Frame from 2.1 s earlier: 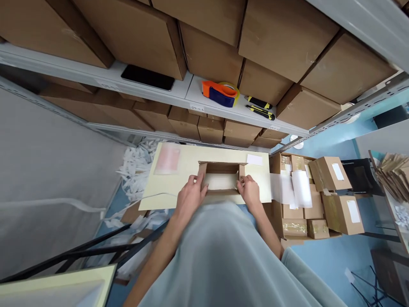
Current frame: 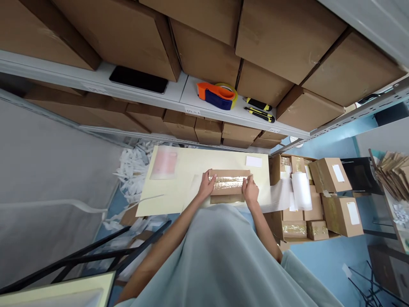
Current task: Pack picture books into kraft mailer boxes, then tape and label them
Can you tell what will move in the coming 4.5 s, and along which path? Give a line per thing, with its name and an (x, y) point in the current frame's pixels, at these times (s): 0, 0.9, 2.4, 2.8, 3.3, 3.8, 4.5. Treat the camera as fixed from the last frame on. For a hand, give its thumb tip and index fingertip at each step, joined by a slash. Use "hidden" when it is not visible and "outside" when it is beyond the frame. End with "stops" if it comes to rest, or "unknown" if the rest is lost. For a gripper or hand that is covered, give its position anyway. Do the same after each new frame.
small kraft cardboard box: (229, 184) (222, 179) stops
orange and blue tape dispenser: (217, 96) (217, 96) (232, 170) (228, 183) (230, 195) (226, 202) (239, 174)
left hand: (215, 173)/(212, 168) (214, 157)/(205, 144) (223, 188)/(223, 182) (209, 178)/(211, 169) (219, 191)/(218, 192) (213, 194)/(211, 195) (188, 178)/(187, 179)
right hand: (245, 178)/(246, 180) (237, 155)/(238, 154) (224, 184)/(221, 177) (225, 197)/(223, 189) (228, 211)/(231, 205) (225, 214)/(228, 214) (234, 184)/(243, 183)

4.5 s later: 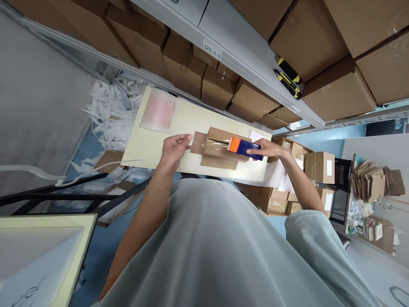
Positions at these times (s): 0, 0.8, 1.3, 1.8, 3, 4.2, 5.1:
small kraft cardboard box: (220, 148) (220, 148) (220, 148) (220, 148) (220, 148) (224, 149) (233, 145)
orange and blue tape dispenser: (245, 148) (238, 147) (241, 149) (273, 156) (262, 151) (252, 42) (252, 42)
left hand: (192, 137)/(190, 138) (206, 143)/(204, 143) (211, 142)/(208, 141) (209, 142)/(206, 140) unknown
right hand: (246, 155)/(252, 157) (237, 151)/(245, 154) (238, 152)/(246, 155) (275, 162)/(276, 164) (260, 154)/(263, 155) (253, 132)/(261, 126) (262, 151)/(254, 146)

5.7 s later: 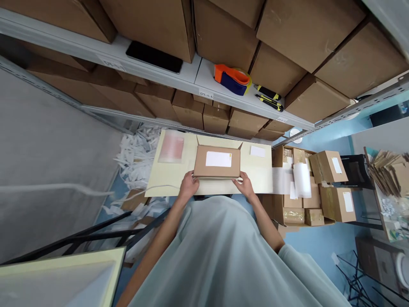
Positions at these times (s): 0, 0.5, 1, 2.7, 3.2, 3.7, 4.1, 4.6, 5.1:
pink book in white foam wrap: (172, 147) (172, 147) (172, 147) hidden (171, 138) (216, 151) (220, 157) (216, 164) (218, 159)
left hand: (198, 180)/(197, 171) (202, 156)/(197, 154) (192, 166)/(190, 167) unknown
right hand: (233, 179)/(234, 172) (237, 160)/(236, 161) (243, 167)/(239, 171) (231, 167)/(230, 164) (216, 162)/(218, 158) (223, 150)/(222, 153) (229, 156)/(222, 154) (225, 162)/(222, 163) (232, 172)/(235, 165)

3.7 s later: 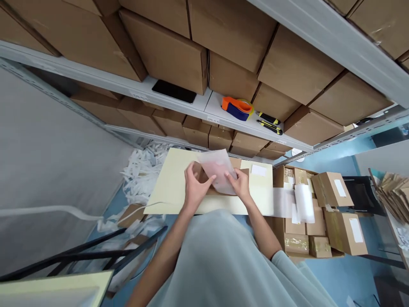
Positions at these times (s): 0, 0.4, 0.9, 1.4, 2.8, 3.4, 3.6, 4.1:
pink book in white foam wrap: (219, 171) (224, 176) (219, 183) (221, 179) hidden hidden hidden hidden
left hand: (216, 175)/(203, 163) (219, 175)/(226, 175) (212, 181)/(216, 181) (211, 187)/(203, 175) (206, 176)/(201, 171) (204, 170)/(201, 161) (215, 142)/(217, 134) (224, 122)/(228, 115)
right hand: (225, 171)/(224, 174) (231, 176)/(224, 173) (227, 181)/(224, 182) (233, 192)/(236, 184) (235, 179)/(238, 178) (235, 173)/(237, 168) (237, 134)/(239, 126) (233, 117)/(232, 107)

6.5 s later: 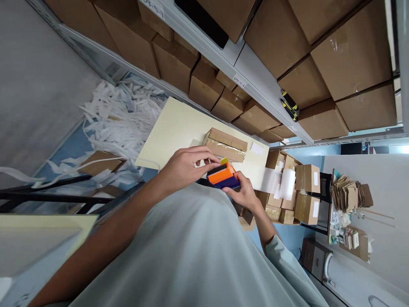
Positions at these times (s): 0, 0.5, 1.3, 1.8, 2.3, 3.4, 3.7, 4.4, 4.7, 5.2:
orange and blue tape dispenser: (223, 176) (233, 176) (245, 153) (237, 147) (237, 148) (251, 158) (252, 159) (264, 76) (261, 79) (264, 83)
left hand: (220, 162)/(220, 165) (224, 161)/(221, 165) (206, 133)/(202, 135) (204, 132)/(200, 135) (209, 136)/(207, 137) (207, 137)/(205, 138) (209, 137)/(205, 137) (287, 81)/(282, 86) (282, 84)/(279, 87) (242, 128)/(243, 129)
right hand: (221, 188)/(229, 181) (234, 184)/(239, 181) (246, 156)/(253, 157) (239, 149)/(243, 151) (238, 149)/(242, 152) (250, 160)/(254, 160) (250, 159)/(251, 159) (270, 91)/(271, 85) (268, 90)/(268, 83) (258, 139)/(257, 132)

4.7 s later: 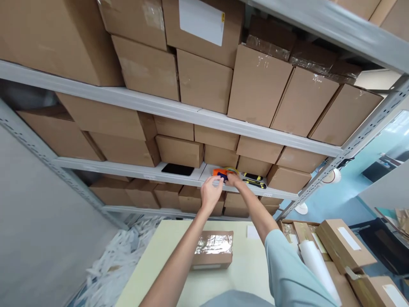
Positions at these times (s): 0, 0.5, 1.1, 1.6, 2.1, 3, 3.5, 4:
small kraft cardboard box: (212, 249) (212, 249) (216, 246) (216, 246) (215, 234) (204, 255) stops
orange and blue tape dispenser: (222, 176) (226, 176) (226, 176) (226, 176) (226, 176) (223, 175) (225, 173) (228, 195)
left hand: (221, 179)/(222, 181) (208, 224)/(211, 224) (213, 247)/(196, 248) (202, 244)/(194, 240) (195, 253)/(190, 246) (206, 187)/(207, 188) (154, 210)/(161, 209) (122, 243)/(133, 241)
right hand: (226, 181)/(226, 177) (237, 222)/(236, 215) (226, 244)/(237, 239) (235, 242)/(239, 238) (235, 251)/(236, 247) (225, 180)/(228, 175) (225, 180)/(227, 175) (219, 204)/(224, 202)

